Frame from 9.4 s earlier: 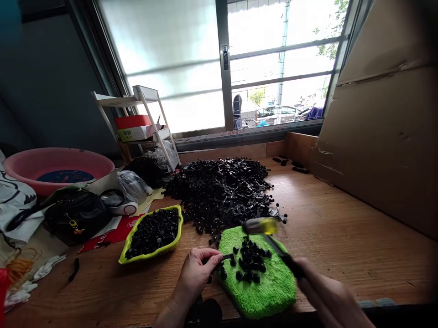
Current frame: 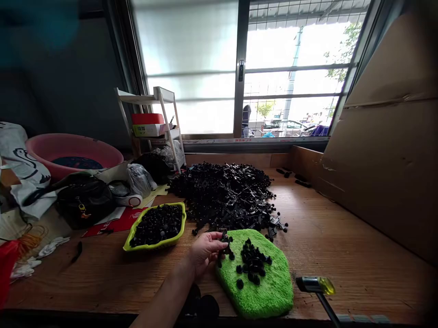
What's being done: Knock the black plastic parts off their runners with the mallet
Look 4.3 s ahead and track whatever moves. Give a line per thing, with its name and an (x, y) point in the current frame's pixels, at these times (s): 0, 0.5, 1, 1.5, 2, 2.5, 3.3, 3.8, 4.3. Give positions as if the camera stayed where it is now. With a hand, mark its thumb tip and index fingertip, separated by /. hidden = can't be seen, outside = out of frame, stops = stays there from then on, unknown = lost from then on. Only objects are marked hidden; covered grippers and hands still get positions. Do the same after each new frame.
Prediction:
mallet with yellow and black head: hidden hidden (256, 255) (264, 248) (264, 256) (259, 253) (279, 256) (280, 264) (281, 271)
left hand: (229, 245)/(229, 237) (232, 243)/(226, 237) (231, 242)/(223, 237) (231, 242)/(224, 238) (232, 242)/(225, 238) (232, 242)/(224, 236) (230, 241)/(222, 238) (237, 242)/(228, 239) (240, 243)/(228, 239)

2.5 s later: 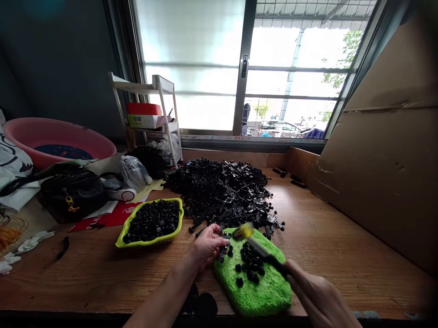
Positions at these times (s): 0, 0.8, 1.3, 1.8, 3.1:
mallet with yellow and black head: (260, 250) (282, 253) (283, 261) (283, 268) (302, 267)
left hand: (232, 238)/(223, 232) (230, 237)/(221, 234) (238, 238)/(228, 235) (240, 239)/(228, 235) (222, 244)/(218, 243)
right hand: (290, 275)/(277, 265) (317, 292)/(303, 300) unknown

